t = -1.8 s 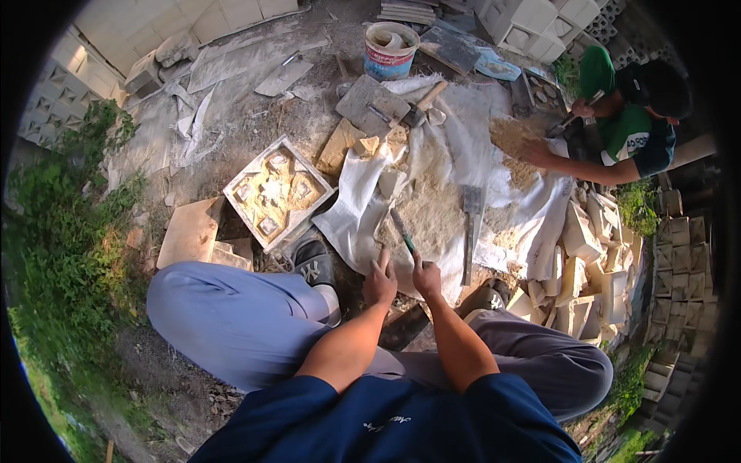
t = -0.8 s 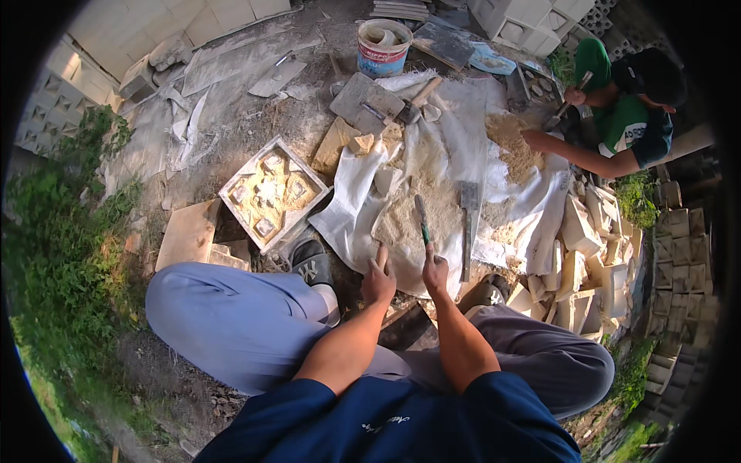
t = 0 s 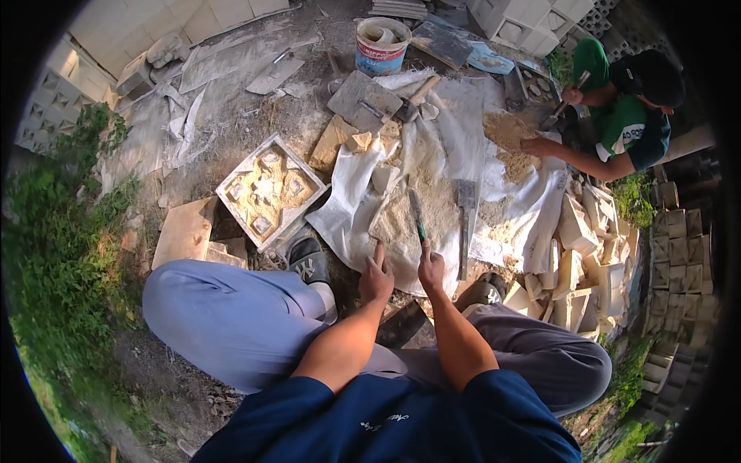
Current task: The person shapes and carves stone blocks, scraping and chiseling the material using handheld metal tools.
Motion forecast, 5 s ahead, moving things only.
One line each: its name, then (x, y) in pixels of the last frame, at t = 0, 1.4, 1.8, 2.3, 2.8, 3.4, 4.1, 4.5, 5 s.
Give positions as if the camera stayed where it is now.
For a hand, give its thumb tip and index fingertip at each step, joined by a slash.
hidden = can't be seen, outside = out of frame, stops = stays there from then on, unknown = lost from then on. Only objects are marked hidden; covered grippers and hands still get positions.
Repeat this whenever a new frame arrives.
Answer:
green-handled metal chisel: (418, 218) (378, 251) (405, 229) (450, 229) (443, 234) (440, 231) (434, 226) (428, 211) (418, 219)
wooden-handled trowel: (379, 231) (350, 238) (350, 238) (364, 235) (390, 200) (400, 182) (385, 215) stops
left hand: (384, 260)/(371, 261) (362, 259)/(348, 264) (362, 263)/(347, 265) (375, 260)/(358, 259) (391, 226)/(376, 225) (387, 209)/(375, 199) (384, 244)/(369, 239) (391, 246)/(376, 243) (390, 247)/(375, 244)
right hand: (423, 243)/(422, 266) (396, 263)/(410, 281) (415, 244)/(421, 267) (451, 245)/(442, 270) (443, 251)/(434, 275) (441, 248)/(431, 273) (434, 240)/(428, 257) (426, 230)/(423, 248) (421, 230)/(421, 249)

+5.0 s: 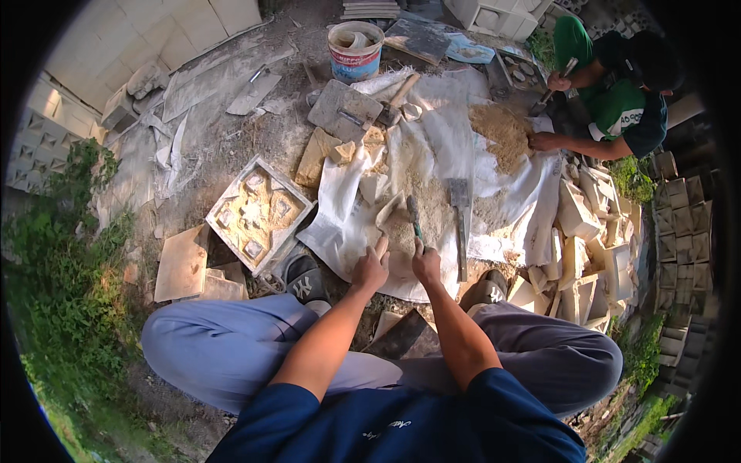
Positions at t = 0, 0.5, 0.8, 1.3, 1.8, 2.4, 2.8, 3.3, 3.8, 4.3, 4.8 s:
green-handled metal chisel: (415, 223) (415, 218) (419, 219) (416, 221) (418, 223) (413, 220) (416, 221) (417, 221) (418, 221) (414, 217) (428, 207)

